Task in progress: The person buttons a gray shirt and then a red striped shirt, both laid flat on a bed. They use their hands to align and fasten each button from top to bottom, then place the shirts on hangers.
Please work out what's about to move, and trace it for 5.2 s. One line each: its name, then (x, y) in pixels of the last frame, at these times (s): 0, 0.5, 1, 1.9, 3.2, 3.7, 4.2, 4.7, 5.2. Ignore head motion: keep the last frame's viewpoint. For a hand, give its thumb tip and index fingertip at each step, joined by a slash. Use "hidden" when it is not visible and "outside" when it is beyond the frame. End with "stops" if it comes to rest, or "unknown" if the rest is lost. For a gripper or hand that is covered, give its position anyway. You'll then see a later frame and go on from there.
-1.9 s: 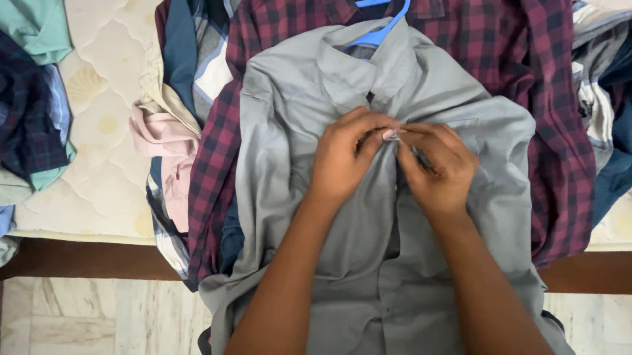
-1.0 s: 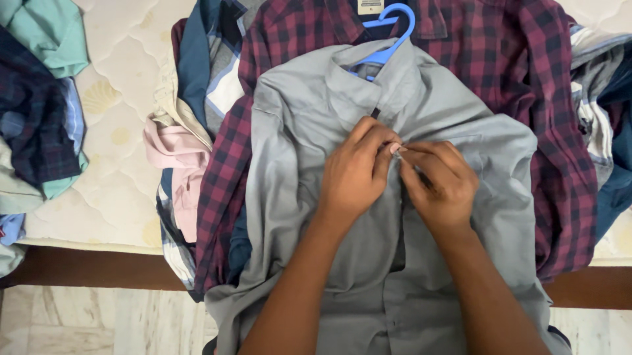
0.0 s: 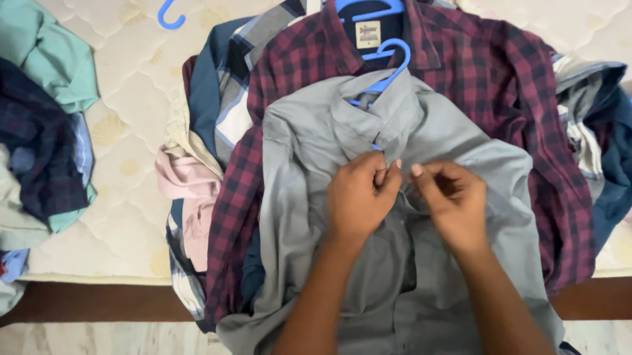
gray button-up shirt on a blue hanger: (399, 247) (395, 249) (410, 235) (400, 221) (399, 219) (401, 223) stops
left hand: (399, 163)/(374, 181) (410, 170)/(386, 185) (381, 173)/(379, 172) (403, 191)/(396, 161) (400, 168)/(396, 163) (403, 179)/(404, 170) (399, 177)/(399, 171) stops
right hand: (417, 170)/(415, 177) (398, 120)/(415, 84) (422, 73)/(443, 52) (415, 172)/(416, 171) (404, 171)/(408, 170) (407, 174)/(411, 174) (413, 174)/(415, 174) (411, 175)/(410, 170) (410, 176)/(410, 169)

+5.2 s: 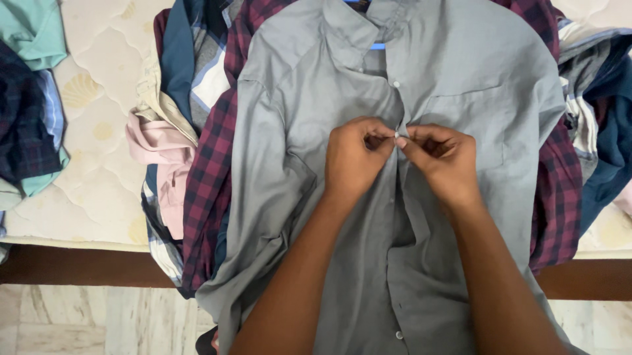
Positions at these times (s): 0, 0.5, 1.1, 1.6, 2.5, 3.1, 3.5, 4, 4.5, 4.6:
gray button-up shirt on a blue hanger: (392, 187) (390, 186) (388, 182) (390, 188) (388, 192) (385, 190) (385, 193) (376, 158) stops
left hand: (393, 139)/(389, 133) (398, 136)/(400, 130) (387, 133)/(412, 93) (397, 139)/(400, 133) (400, 135)/(405, 125) (389, 129)/(391, 120) (348, 68)/(355, 26) outside (362, 147)/(365, 136) (363, 164)/(364, 143)
right hand: (401, 140)/(401, 132) (404, 136)/(409, 129) (404, 136)/(409, 131) (411, 146)/(414, 135) (410, 142)/(415, 136) (400, 147)/(408, 138) (391, 145)/(402, 142) (405, 133)/(416, 138) (370, 167)/(384, 142) (379, 159)/(384, 147)

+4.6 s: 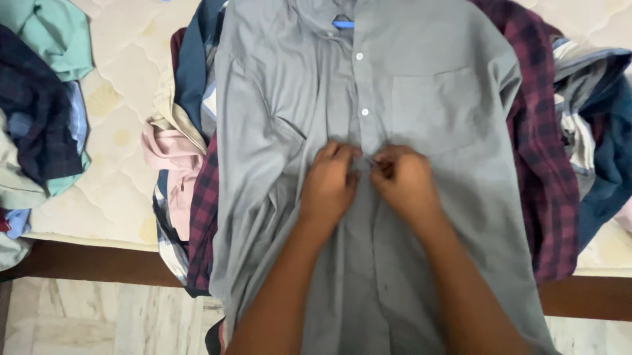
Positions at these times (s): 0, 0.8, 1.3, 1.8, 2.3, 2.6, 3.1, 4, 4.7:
left hand: (356, 174)/(357, 154) (366, 175)/(362, 174) (371, 164)/(364, 156) (368, 173)/(371, 161) (375, 169)/(372, 165) stops
right hand: (374, 170)/(379, 158) (384, 178)/(390, 176) (385, 172)/(388, 170) (383, 171)/(388, 170) (389, 168)/(391, 165) (387, 168)/(387, 163) (388, 169)/(389, 162) (388, 171)/(389, 162) (382, 173)/(384, 165)

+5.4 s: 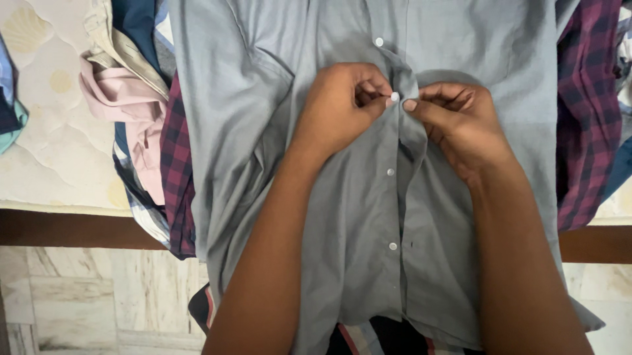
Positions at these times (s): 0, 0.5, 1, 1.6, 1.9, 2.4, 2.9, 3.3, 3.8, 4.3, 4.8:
gray button-up shirt on a blue hanger: (383, 104) (382, 101) (384, 102) (386, 104) (389, 99) (386, 100) (385, 102) (385, 105) (383, 105) (398, 97) (396, 94)
left hand: (388, 98)/(385, 92) (389, 96)/(386, 92) (393, 97)/(390, 91) (388, 97)/(393, 90) (388, 86)/(412, 49) (400, 94)/(392, 88) (393, 80)/(404, 66) (396, 85)/(400, 80) (397, 88)/(391, 85) (413, 121)/(409, 102) (395, 130)/(397, 121)
right hand: (409, 103)/(410, 96) (398, 96)/(402, 95) (403, 97)/(401, 90) (400, 100)/(405, 89) (403, 103)/(407, 90) (412, 94)/(419, 81) (412, 95)/(417, 86) (411, 100)/(411, 90) (407, 96)/(412, 90) (417, 104)/(438, 96) (425, 141)/(431, 127)

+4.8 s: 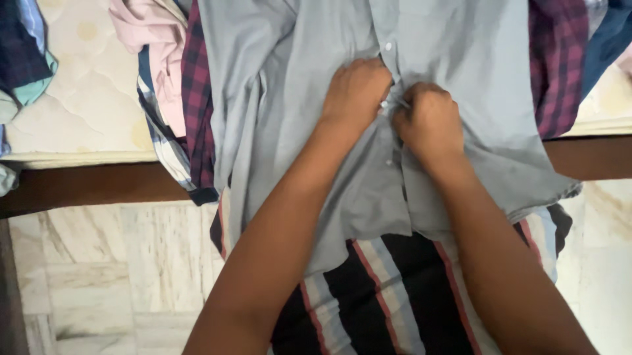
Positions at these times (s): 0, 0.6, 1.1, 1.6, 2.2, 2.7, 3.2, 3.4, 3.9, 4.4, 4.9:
left hand: (377, 101)/(378, 92) (371, 113)/(380, 102) (377, 106)/(375, 98) (394, 94)/(386, 86) (398, 85)/(394, 71) (399, 84)/(395, 67) (404, 83)/(397, 65) (404, 82)/(394, 66) (403, 81)/(394, 63) stops
right hand: (403, 108)/(408, 95) (411, 108)/(406, 96) (403, 99)/(408, 100) (403, 93)/(408, 91) (408, 81)/(410, 71) (408, 83)/(409, 74) (410, 84)/(411, 75) (409, 86)/(409, 77) (402, 85)/(406, 78) (402, 85)/(407, 78) (401, 92)/(408, 83)

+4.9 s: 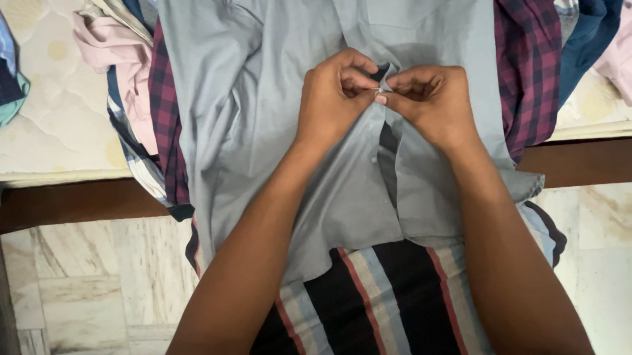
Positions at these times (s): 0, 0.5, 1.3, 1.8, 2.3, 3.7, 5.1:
left hand: (377, 87)/(372, 70) (380, 84)/(375, 65) (380, 85)/(375, 66) (377, 96)/(395, 62) (378, 97)/(376, 90) (377, 83)/(377, 76) (357, 153)/(374, 128)
right hand: (381, 96)/(387, 87) (383, 90)/(388, 80) (381, 90)/(388, 82) (386, 99)/(391, 88) (393, 94)/(393, 80) (392, 91)/(391, 85) (378, 115)/(406, 115)

